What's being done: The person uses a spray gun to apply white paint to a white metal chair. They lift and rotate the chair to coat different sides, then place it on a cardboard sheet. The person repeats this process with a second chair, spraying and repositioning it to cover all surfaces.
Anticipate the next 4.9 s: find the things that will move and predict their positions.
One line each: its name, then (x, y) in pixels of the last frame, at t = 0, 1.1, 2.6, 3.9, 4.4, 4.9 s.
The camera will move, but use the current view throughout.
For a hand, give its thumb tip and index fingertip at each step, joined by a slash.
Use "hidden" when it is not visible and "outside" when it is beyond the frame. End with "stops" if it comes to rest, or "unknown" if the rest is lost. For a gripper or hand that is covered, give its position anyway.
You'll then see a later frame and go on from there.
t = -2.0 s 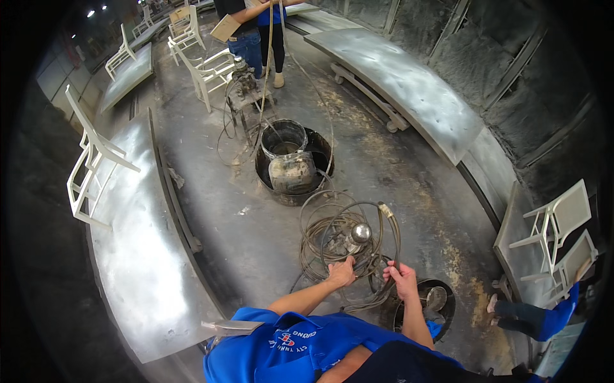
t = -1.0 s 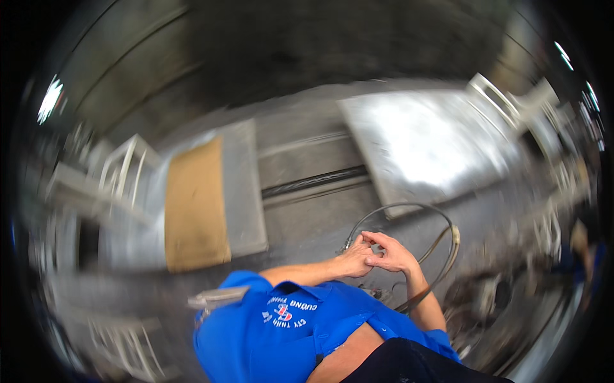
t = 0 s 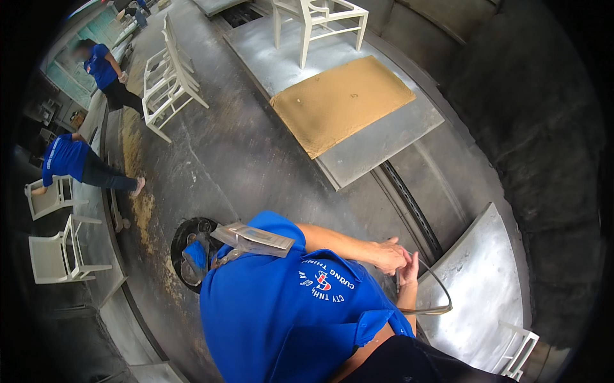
white chair with mesh back: (317, 17) (317, 17) (313, 8) (296, 1) (294, 1) (286, 1)
metal spray gun: (399, 263) (433, 71) (414, 33) (316, 1) (319, 5) outside
twin spray hose: (436, 309) (397, 232) (308, 72) (314, 40) (306, 36) (325, 31)
left hand: (390, 274)/(392, 270) (335, 222)/(350, 216) outside outside outside outside
right hand: (419, 249)/(401, 244) (441, 72)/(444, 56) (405, 25)/(434, 38) (309, 2)/outside (312, 6)/(324, 1) outside

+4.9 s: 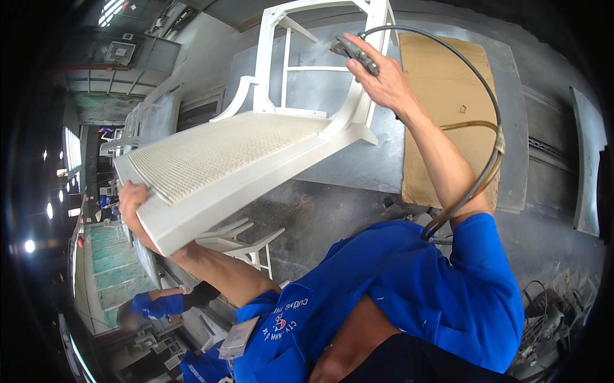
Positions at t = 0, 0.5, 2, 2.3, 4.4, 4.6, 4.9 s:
metal spray gun: (355, 54) (350, 66) (369, 43) (400, 3) (278, 68) (298, 66) (308, 65)
twin spray hose: (489, 172) (529, 134) (542, 130) (567, 138) (315, 178) (320, 196) (322, 209)
left hand: (174, 235)/(138, 189) (178, 299)/(140, 237) (161, 240)/(129, 234) (143, 240)/(134, 229) unknown
right hand: (346, 63)/(345, 38) (340, 78)/(325, 52) (364, 48)/(350, 33) (400, 5)/outside (267, 70)/(278, 53) (286, 67)/(300, 50) (295, 65)/(311, 48)

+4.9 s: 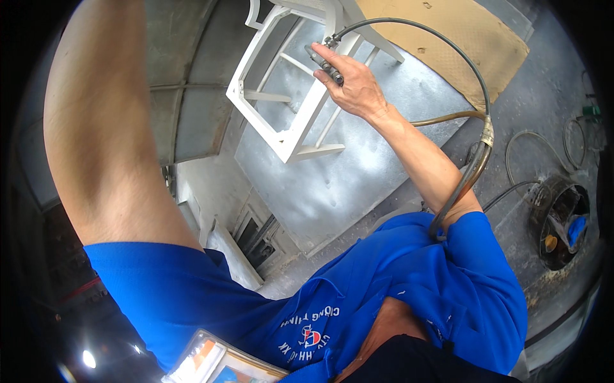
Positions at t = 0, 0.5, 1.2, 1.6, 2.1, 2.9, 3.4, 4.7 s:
white chair with mesh back: hidden (309, 41) outside (290, 105) (258, 93) (316, 33) (428, 13) (466, 34)
metal spray gun: (325, 64) (343, 114) (555, 122) (498, 30) stops
twin spray hose: (478, 165) (508, 169) hidden hidden hidden hidden hidden hidden
right hand: (315, 74)/(312, 47) (342, 130)/(326, 97) (547, 151)/(541, 98) (502, 57)/(487, 32) (431, 98)/(415, 68) (481, 38)/(475, 34) unknown

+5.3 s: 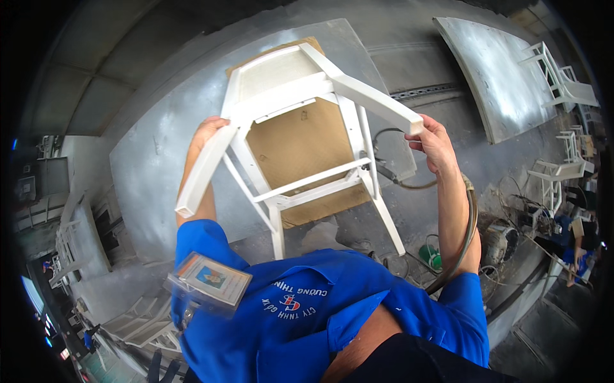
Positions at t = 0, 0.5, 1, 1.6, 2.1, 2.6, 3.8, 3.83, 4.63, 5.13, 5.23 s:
white chair with mesh back: (297, 129) (301, 149) stops
metal spray gun: (382, 169) (382, 169) (434, 244) (434, 259) (458, 226) (572, 257) (588, 123) (588, 123) (445, 147) (432, 178) (431, 173)
twin spray hose: (470, 215) (470, 215) (483, 294) (477, 323) (469, 319) (484, 259) (508, 204) (508, 204) (494, 217) (492, 212) (492, 212)
left hand: (225, 120)/(224, 117) (387, 241)/(389, 229) (462, 340)/(463, 335) (450, 351)/(453, 346) (440, 345)/(442, 341) (424, 272)/(427, 266) (488, 234)/(490, 227) (488, 234)/(491, 227) (473, 241)/(476, 233) stops
right hand: (408, 117)/(404, 116) (429, 141)/(435, 130) (429, 259)/(435, 236) (433, 258)/(436, 255) (458, 213)/(453, 214) (584, 218)/(584, 164) (584, 106)/(570, 73) (584, 105)/(570, 72) (460, 162)/(450, 140) (444, 188)/(434, 170) (443, 183)/(432, 166)

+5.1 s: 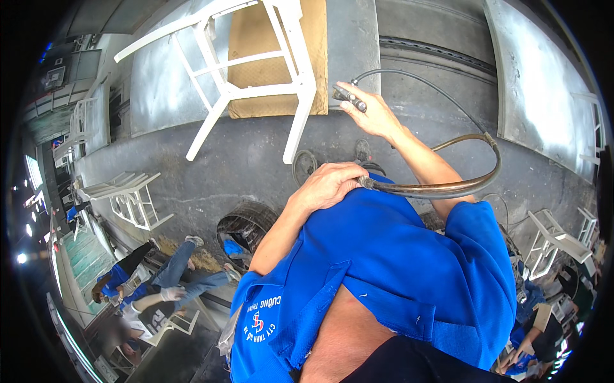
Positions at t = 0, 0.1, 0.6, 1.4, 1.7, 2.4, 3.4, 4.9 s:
metal spray gun: (348, 97) (349, 92) (341, 32) (344, 92) (344, 41) (353, 98) (347, 142) (157, 130)
twin spray hose: (436, 191) (436, 190) (433, 199) (427, 193) (423, 197) (419, 209) (392, 249) (239, 261)
left hand: (357, 185)/(366, 176) (357, 186)/(365, 178) (351, 187)/(355, 180) (343, 185)/(353, 176) (337, 184)/(347, 176) (337, 183)/(344, 176) (322, 192)/(332, 186) (215, 198)/(219, 199)
right hand: (341, 104)/(339, 82) (342, 98)/(340, 78) (330, 40)/(333, 15) (335, 97)/(335, 75) (334, 49)/(336, 26) (344, 105)/(348, 85) (336, 150)/(345, 124) (150, 141)/(163, 111)

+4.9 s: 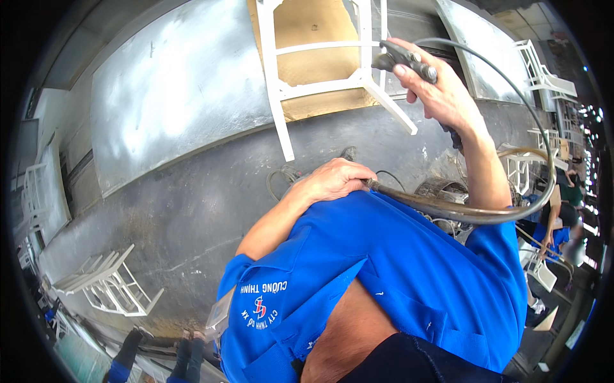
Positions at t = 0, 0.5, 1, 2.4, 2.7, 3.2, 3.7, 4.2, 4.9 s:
metal spray gun: (405, 60) (400, 95) (400, 31) (390, 23) (364, 14) (408, 15) (400, 61) (343, 122) (381, 126)
twin spray hose: (451, 211) (434, 242) (419, 204) (413, 183) (405, 175) (411, 181) (397, 200) (360, 226) (333, 244)
left hand: (360, 185)/(375, 179) (350, 195)/(364, 190) (335, 183)/(344, 174) (334, 166)/(346, 158) (337, 167)/(347, 158) (334, 166)/(344, 158) (330, 178)/(338, 169) (300, 202)/(308, 196) (272, 211)/(280, 204)
right hand: (394, 70)/(387, 46) (392, 101)/(396, 77) (390, 31)/(398, 16) (381, 23)/(385, 11) (357, 17)/(361, 1) (400, 12)/(410, 4) (394, 65)/(396, 49) (335, 122)/(343, 109) (375, 124)/(387, 117)

